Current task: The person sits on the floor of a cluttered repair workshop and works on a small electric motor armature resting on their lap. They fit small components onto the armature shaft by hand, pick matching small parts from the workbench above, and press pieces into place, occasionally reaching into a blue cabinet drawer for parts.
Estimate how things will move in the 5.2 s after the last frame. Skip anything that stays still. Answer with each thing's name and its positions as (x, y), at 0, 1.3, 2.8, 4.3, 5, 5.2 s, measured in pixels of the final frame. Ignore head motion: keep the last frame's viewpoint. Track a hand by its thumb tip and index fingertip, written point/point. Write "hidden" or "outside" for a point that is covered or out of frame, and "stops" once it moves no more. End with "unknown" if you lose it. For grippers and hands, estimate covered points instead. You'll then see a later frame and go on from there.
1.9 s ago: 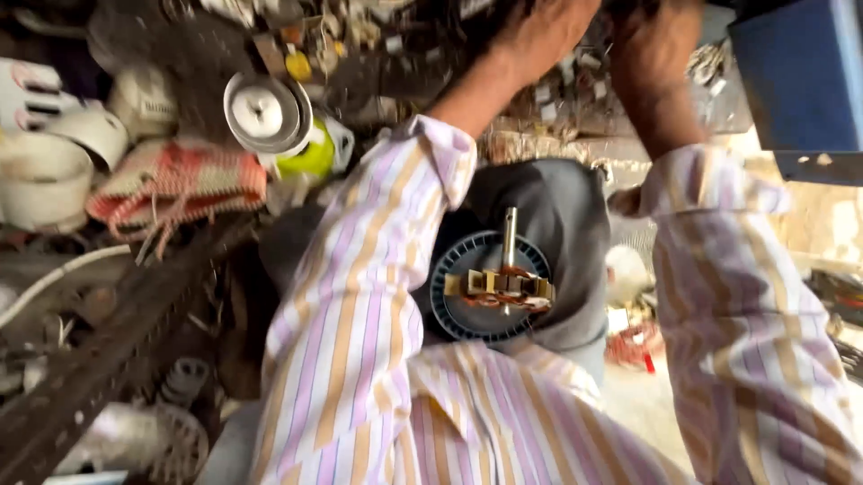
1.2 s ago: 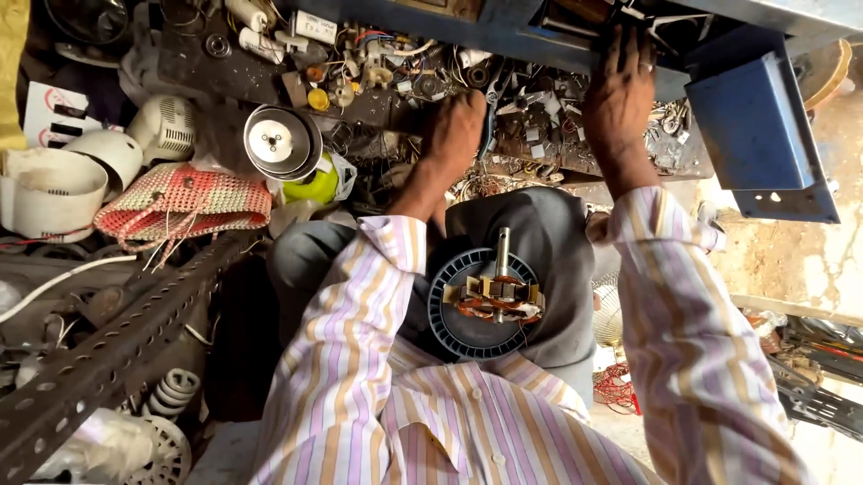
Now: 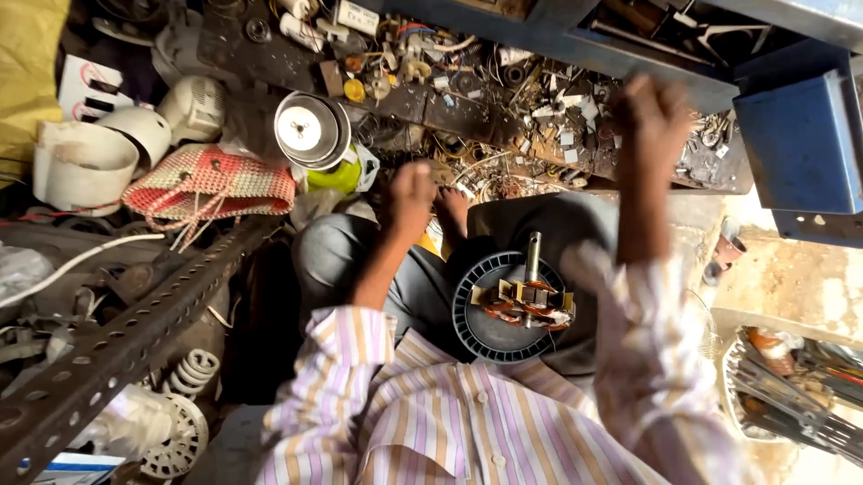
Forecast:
white cylindrical capacitor: (514, 55) (497, 72) hidden hidden hidden hidden
left hand: (426, 166)/(429, 170) (487, 90)/(470, 79) (528, 116)/(513, 69) (499, 66)/(506, 27) (562, 138)/(564, 128) (525, 140)/(545, 126)
right hand: (626, 85)/(621, 93) (505, 185)/(513, 170) (561, 116)/(550, 130) (520, 138)/(530, 141) (579, 88)/(567, 94) (638, 19)/(632, 35)

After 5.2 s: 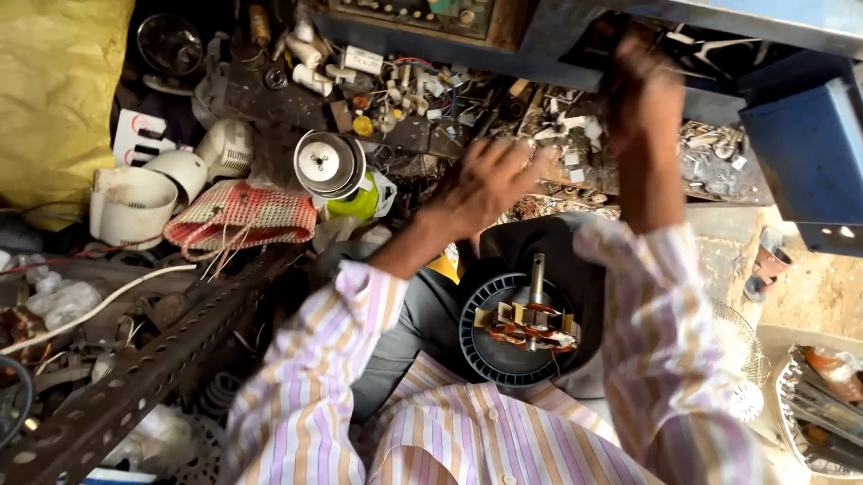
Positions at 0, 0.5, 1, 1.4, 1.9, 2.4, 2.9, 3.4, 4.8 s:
left hand: (519, 171)/(537, 157) (413, 151)/(404, 139) (461, 117)/(466, 84) (416, 161)/(419, 140) (407, 228)/(408, 214) (433, 223)/(436, 216) (381, 221)/(406, 195) (282, 241)/(281, 240) (517, 117)/(522, 81)
right hand: (622, 47)/(618, 62) (607, 19)/(607, 22) (506, 204)/(509, 196) (499, 206)/(510, 193) (505, 208)/(513, 193) (501, 213)/(514, 195) (510, 200)/(518, 182) (513, 181)/(506, 163) (707, 128)/(708, 116)

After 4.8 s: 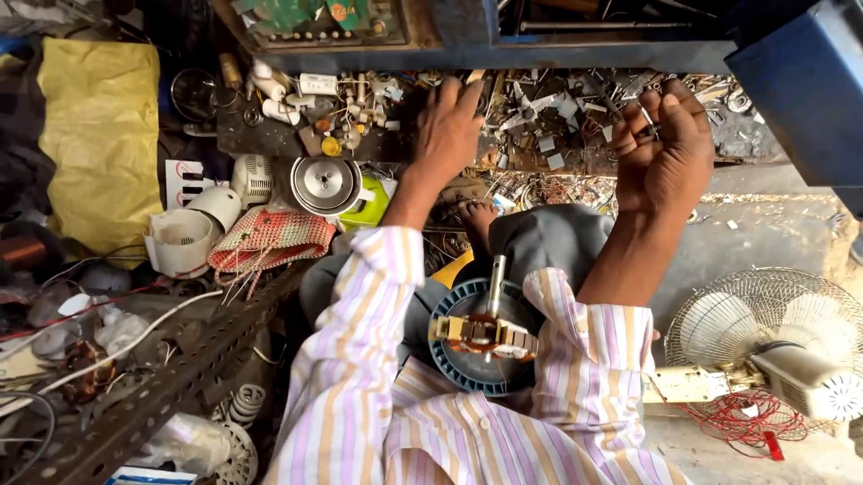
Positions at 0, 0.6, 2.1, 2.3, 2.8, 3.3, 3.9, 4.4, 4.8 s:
small metal sleeve pin: hidden hidden hidden hidden hidden (463, 140) (476, 149) (471, 148) (457, 158)
small dark screw: (649, 121) (637, 124) (644, 121) (643, 121) (636, 119) (494, 151) (494, 151) (489, 149) (483, 152)
left hand: (481, 121)/(478, 85) (283, 147)/(257, 127) (419, 108)/(424, 96) (418, 107)/(420, 98) (426, 106)/(432, 96) (449, 142)/(456, 126) (465, 159)/(473, 139) (464, 159)/(464, 139) (448, 166)/(447, 151)
right hand: (671, 99)/(675, 85) (656, 88)/(656, 78) (673, 86)/(666, 79) (673, 86)/(665, 77) (659, 88)/(655, 81) (496, 156)/(488, 140) (496, 159)/(497, 148) (502, 149)/(493, 144) (511, 139)/(501, 123)

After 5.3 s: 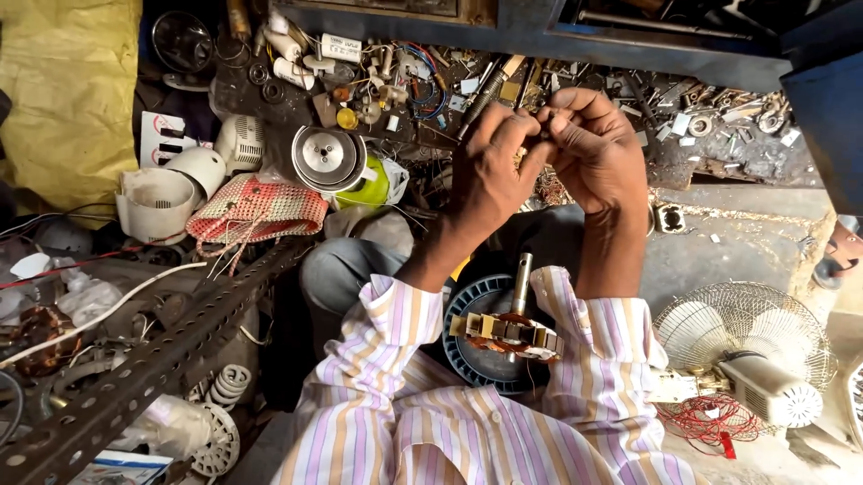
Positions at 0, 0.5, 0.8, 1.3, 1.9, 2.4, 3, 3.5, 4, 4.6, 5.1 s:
small metal sleeve pin: (534, 124) (517, 143) (508, 153) (502, 147) (498, 146) (491, 146) (496, 143) (500, 140) (500, 139) (504, 137) hidden
small dark screw: (547, 121) hidden hidden hidden (508, 147) (498, 148) (495, 140) (497, 138) stops
left hand: (549, 145)/(533, 127) (523, 142)/(512, 116) (504, 154)/(501, 145) (508, 153)/(498, 141) (498, 150)/(490, 141) (487, 146)/(490, 139) (498, 131)/(504, 142) (497, 135)/(507, 136) (496, 136)/(504, 140) (499, 134)/(510, 137) (497, 129)/(502, 150)
right hand: (561, 117)/(560, 98) (525, 138)/(524, 130) (507, 162)/(515, 143) (521, 128)/(514, 153) (508, 148)/(506, 146) (497, 153)/(502, 142) (499, 148)/(506, 135) (495, 145)/(504, 134) (498, 143)/(507, 133) (497, 141)/(504, 131) (502, 138)/(511, 129)

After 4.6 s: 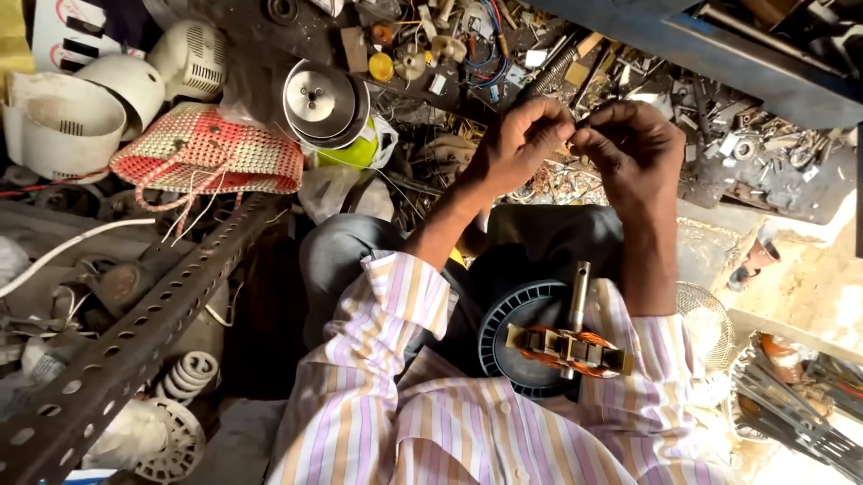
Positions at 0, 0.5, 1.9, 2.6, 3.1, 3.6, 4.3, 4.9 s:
left hand: (566, 122)/(566, 125) (560, 115)/(549, 136) (560, 116)/(565, 103) (559, 123)/(566, 115) (561, 117)/(570, 113) (551, 122)/(560, 120) (553, 125)/(564, 101) (561, 134)/(567, 97)
right hand: (575, 132)/(585, 123) (575, 129)/(587, 121) (588, 126)/(593, 111) (578, 129)/(583, 121) (609, 115)/(579, 137) (617, 105)/(572, 129) (588, 129)/(567, 142) (579, 132)/(575, 132)

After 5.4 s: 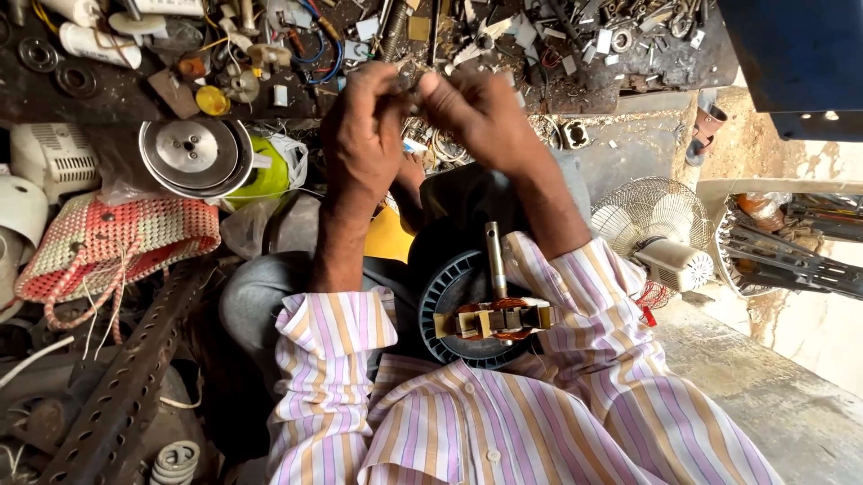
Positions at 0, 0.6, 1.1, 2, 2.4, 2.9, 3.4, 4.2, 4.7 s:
small metal sleeve pin: (409, 92) hidden hidden hidden hidden (606, 308) (599, 351) (586, 367) (587, 367)
small metal ring: hidden hidden hidden hidden hidden (621, 251) (591, 330) (584, 341) (583, 341)
left hand: (399, 94)/(391, 67) (391, 94)/(376, 61) (392, 93)/(372, 50) (388, 93)/(369, 51) (393, 108)/(383, 75) (580, 305)/(589, 290) (614, 378)/(619, 369) (607, 397)/(613, 396) (608, 397)/(617, 398)
right hand: (429, 79)/(432, 108) (485, 68)/(485, 73) (600, 30)/(594, 26) (617, 38)/(619, 44) (629, 148)/(629, 128) (636, 265)/(632, 240) (595, 347)/(599, 331) (599, 356)/(607, 336) (603, 348)/(588, 341)

